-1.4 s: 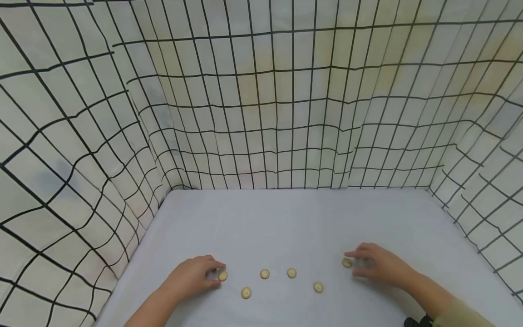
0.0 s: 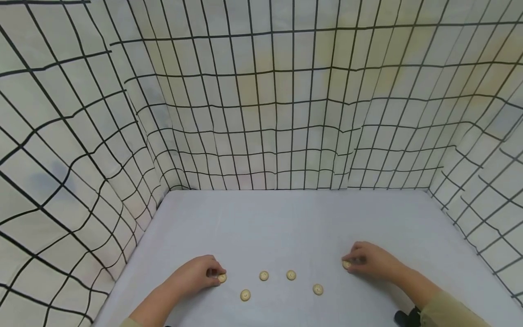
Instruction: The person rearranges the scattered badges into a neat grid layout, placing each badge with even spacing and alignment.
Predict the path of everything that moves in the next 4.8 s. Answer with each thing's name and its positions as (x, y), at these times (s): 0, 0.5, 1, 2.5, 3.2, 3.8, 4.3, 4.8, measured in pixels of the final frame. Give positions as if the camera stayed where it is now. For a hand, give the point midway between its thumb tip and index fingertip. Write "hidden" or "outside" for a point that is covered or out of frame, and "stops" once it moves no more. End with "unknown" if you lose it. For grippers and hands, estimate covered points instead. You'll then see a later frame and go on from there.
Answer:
round cream badge: (346, 264) (338, 258) (320, 243) (287, 216) stops
right hand: (333, 264) (325, 258) (308, 243) (276, 217) (283, 214) (299, 235) (305, 275) (305, 287)

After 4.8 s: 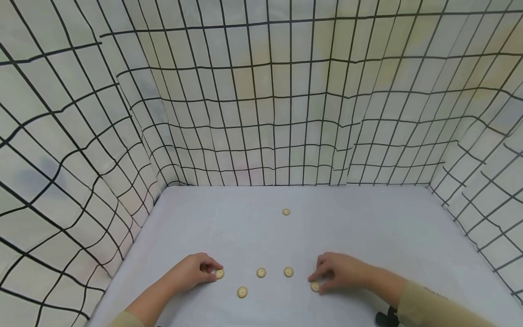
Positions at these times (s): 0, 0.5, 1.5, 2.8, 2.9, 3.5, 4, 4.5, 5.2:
round cream badge: (315, 286) (315, 287) (314, 251) (310, 210) stops
right hand: (303, 285) (303, 285) (302, 251) (299, 211) (299, 211) (298, 211) (298, 215) (290, 240) (278, 273)

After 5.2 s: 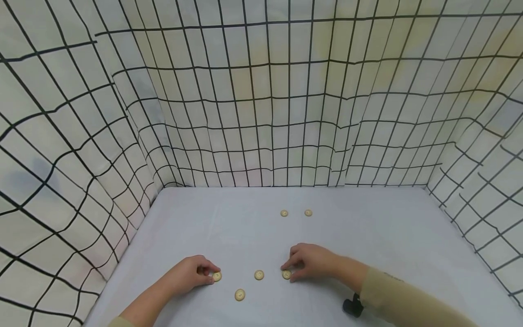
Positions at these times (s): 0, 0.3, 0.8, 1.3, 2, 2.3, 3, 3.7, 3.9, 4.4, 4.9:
round cream badge: (286, 274) (287, 274) (287, 274) (291, 266) (317, 233) (329, 219) (335, 212) stops
right hand: (276, 275) (275, 275) (276, 274) (281, 266) (306, 234) (317, 219) (323, 212) (322, 211) (321, 213) (311, 221) (289, 238)

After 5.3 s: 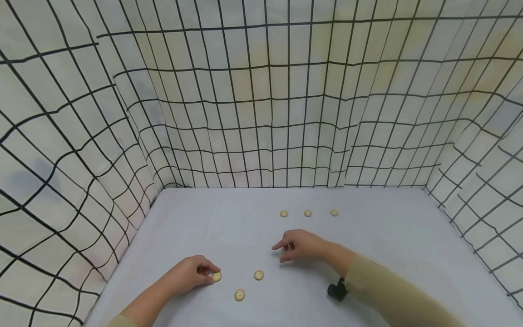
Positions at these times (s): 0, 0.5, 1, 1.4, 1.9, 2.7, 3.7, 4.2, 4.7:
round cream badge: (259, 275) (259, 275) (258, 275) (258, 275) (262, 271) (301, 243) (339, 226) stops
right hand: (267, 255) (251, 270) (249, 274) (249, 275) (253, 270) (290, 244) (328, 226) stops

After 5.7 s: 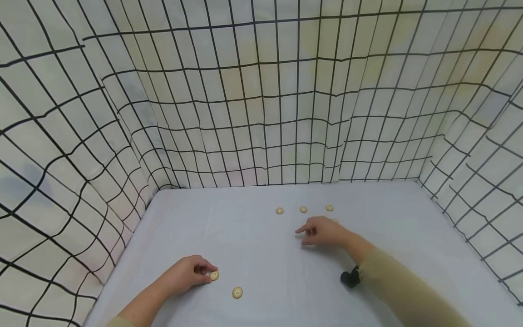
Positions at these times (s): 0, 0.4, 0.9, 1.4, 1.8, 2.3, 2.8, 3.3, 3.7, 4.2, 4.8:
round cream badge: (237, 292) (237, 292) (237, 292) (236, 293) (235, 293) (243, 281) (267, 253) (299, 228) (306, 224) stops
right hand: (288, 239) (256, 261) (229, 284) (226, 292) (227, 291) (234, 280) (258, 253) (289, 230) (296, 226) (296, 224) (300, 219)

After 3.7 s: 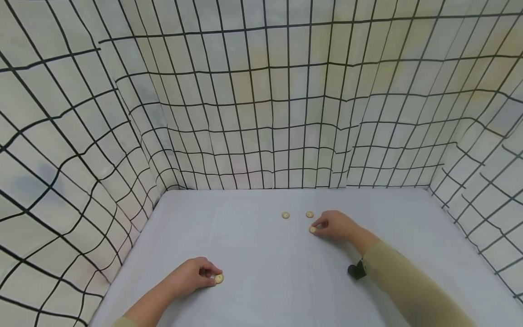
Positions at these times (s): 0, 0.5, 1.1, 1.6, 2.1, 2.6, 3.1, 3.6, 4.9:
round cream badge: (218, 278) (218, 278) (219, 278) (219, 278) (218, 278) (219, 277) (219, 277) (222, 269) (277, 226)
left hand: (210, 277) (211, 277) (210, 277) (210, 277) (210, 277) (210, 277) (210, 277) (214, 269) (267, 225)
right hand: (302, 231) (302, 229) (307, 224) (325, 221) (329, 227) stops

